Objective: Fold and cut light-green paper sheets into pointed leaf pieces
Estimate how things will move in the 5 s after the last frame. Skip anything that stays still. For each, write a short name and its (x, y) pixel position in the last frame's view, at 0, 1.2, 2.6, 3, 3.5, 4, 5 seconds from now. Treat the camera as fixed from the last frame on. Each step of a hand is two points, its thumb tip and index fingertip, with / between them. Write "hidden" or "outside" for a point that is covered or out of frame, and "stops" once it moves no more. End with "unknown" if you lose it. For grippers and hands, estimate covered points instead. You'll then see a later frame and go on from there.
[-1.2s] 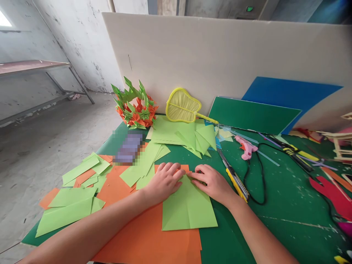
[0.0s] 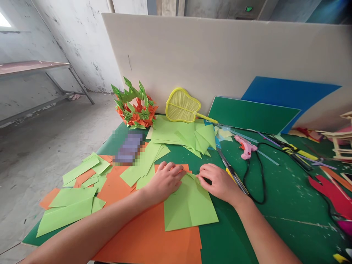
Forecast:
creased light-green paper sheet: (189, 202) (189, 202) (189, 202) (200, 193) (191, 171) (189, 174) (184, 174)
left hand: (180, 181)/(186, 174) (178, 180)/(184, 174) (179, 179)/(181, 174) (184, 186)/(177, 182) (186, 195)/(183, 197) (182, 196)/(186, 199) (189, 198)/(193, 198)
right hand: (200, 176)/(201, 182) (196, 177)/(196, 179) (193, 183)/(190, 184) (189, 184)/(184, 175) (190, 186)/(179, 170) (189, 187)/(189, 160) (196, 173)/(194, 158)

